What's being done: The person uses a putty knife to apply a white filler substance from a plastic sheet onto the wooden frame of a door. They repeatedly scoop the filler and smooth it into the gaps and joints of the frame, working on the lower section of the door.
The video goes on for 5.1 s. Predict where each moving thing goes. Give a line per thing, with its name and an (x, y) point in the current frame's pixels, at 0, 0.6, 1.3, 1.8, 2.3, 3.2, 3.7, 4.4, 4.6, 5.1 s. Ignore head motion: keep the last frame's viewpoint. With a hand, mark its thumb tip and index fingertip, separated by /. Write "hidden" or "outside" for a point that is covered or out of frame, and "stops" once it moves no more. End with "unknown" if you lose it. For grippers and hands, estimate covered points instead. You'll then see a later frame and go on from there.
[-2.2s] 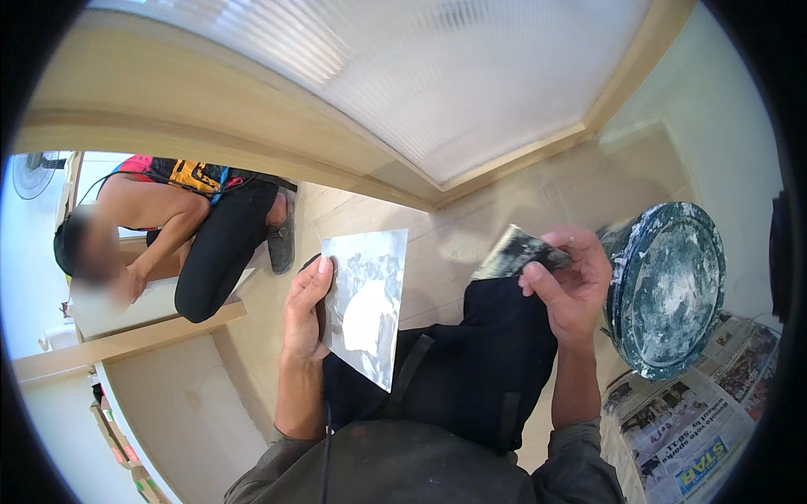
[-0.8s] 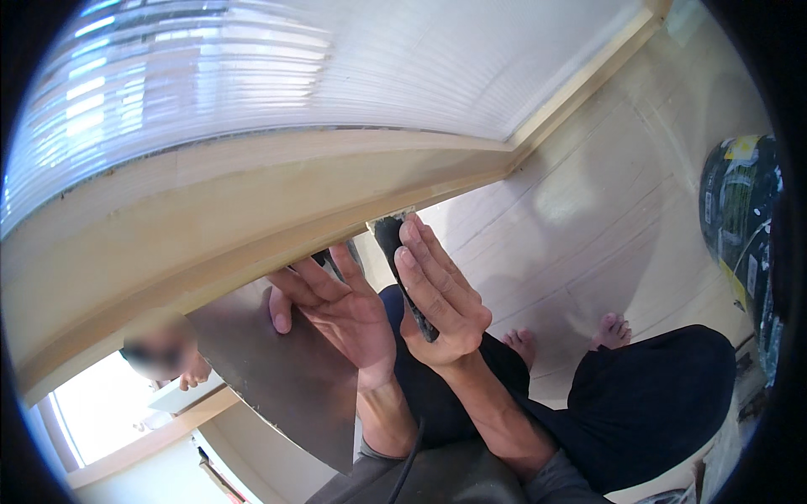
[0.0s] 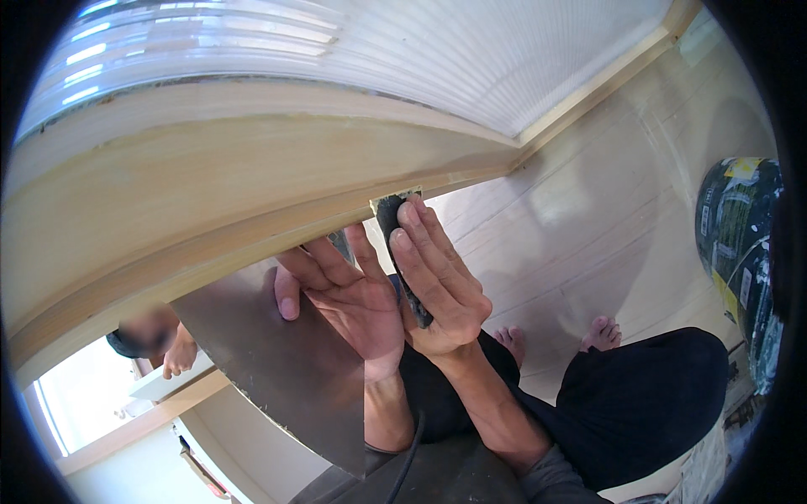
narrow dark putty knife: (401, 256) (443, 236) (433, 259) (397, 273) (433, 253) (404, 275) (390, 305) (442, 281) (432, 263) (508, 248)
left hand: (265, 284)/(286, 323) (263, 286)/(280, 319) (266, 285)/(283, 320) (269, 286)/(280, 313) (265, 281)/(280, 315) (273, 285)/(282, 316) (275, 278)/(288, 312) (276, 278)/(288, 310) (279, 278)/(287, 309) (275, 267)/(282, 310)
right hand: (391, 266)/(390, 227) (453, 239)/(436, 208) (437, 260)/(428, 228) (386, 336)/(383, 249) (439, 258)/(425, 217) (412, 285)/(393, 247) (395, 327)/(389, 272) (422, 300)/(423, 240) (413, 282)/(419, 221) (488, 252)/(489, 218)

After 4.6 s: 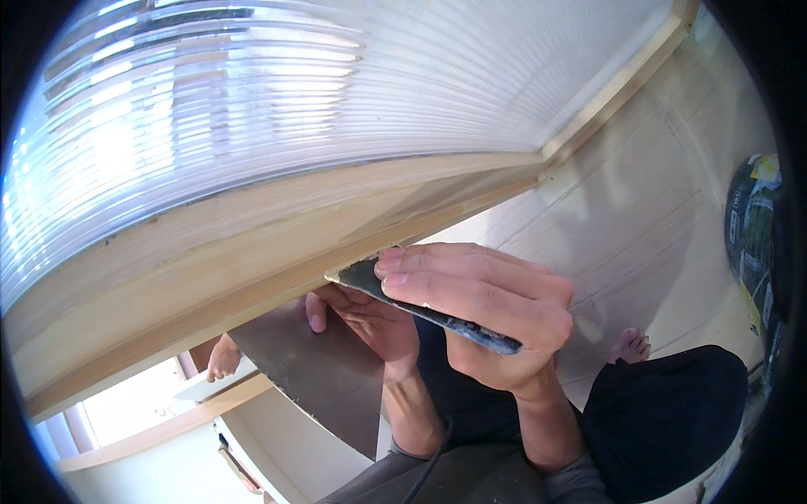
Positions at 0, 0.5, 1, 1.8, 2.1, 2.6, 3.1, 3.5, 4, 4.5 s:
wide flat metal scraper plate: (320, 368) (319, 368) (316, 382) (333, 366) (312, 374) (273, 405) (287, 394) (294, 387) (284, 392) (282, 401)
narrow dark putty knife: (420, 305) (494, 289) (521, 265) (532, 257) (499, 319) (290, 359) (281, 374) (277, 390) (278, 353) (301, 301)
left hand: (308, 301)/(315, 329) (304, 293)/(310, 330) (305, 312)/(315, 347) (320, 307)/(335, 336) (299, 320)/(319, 347) (260, 352)/(294, 383) (278, 339)/(303, 368) (279, 333)/(309, 370) (275, 335)/(297, 372) (268, 343)/(301, 378)
right hand: (407, 318)/(404, 273) (477, 291)/(472, 264) (503, 278)/(519, 245) (524, 265)/(533, 240) (466, 330)/(468, 303) (287, 334)/(225, 318) (279, 338)/(224, 322) (283, 373)/(237, 340) (282, 326)/(221, 315) (295, 302)/(266, 285)

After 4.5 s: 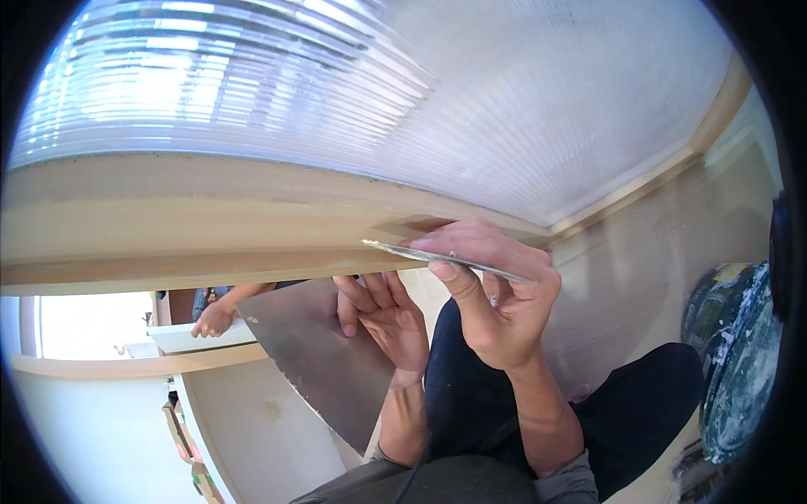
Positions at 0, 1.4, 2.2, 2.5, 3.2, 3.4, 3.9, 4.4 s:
wide flat metal scraper plate: (324, 353) (342, 325) (245, 292) (148, 320) hidden hidden hidden hidden
narrow dark putty knife: (446, 260) (410, 264) (417, 231) (110, 418) hidden hidden hidden hidden
left hand: (329, 302)/(349, 337) (344, 294)/(359, 315) (239, 269)/(255, 282) (137, 284)/(147, 300) unknown
right hand: (438, 260)/(430, 245) (387, 268)/(367, 245) (410, 239)/(395, 211) (96, 416)/(103, 303) unknown

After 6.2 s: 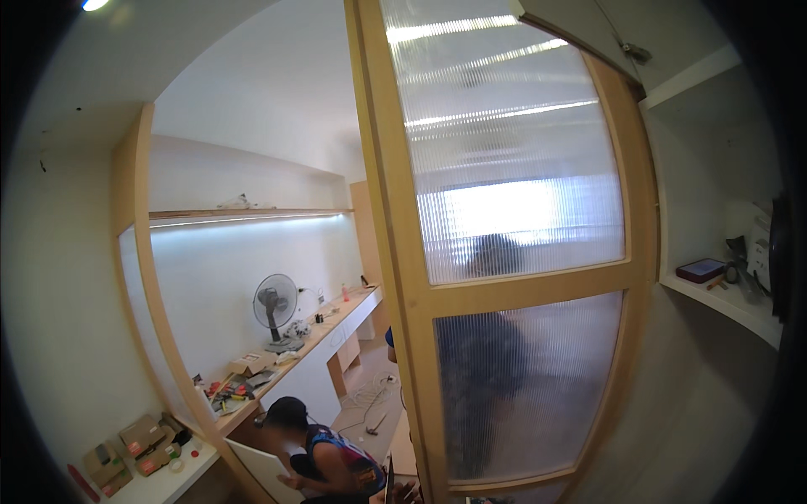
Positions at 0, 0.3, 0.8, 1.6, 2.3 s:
wide flat metal scraper plate: (390, 483) hidden hidden outside (322, 446)
left hand: (394, 483)/(403, 481) (395, 479)/(405, 482) (373, 483)/(374, 491) outside (344, 440)/(340, 453)
right hand: (485, 500)/(482, 498) outside outside unknown

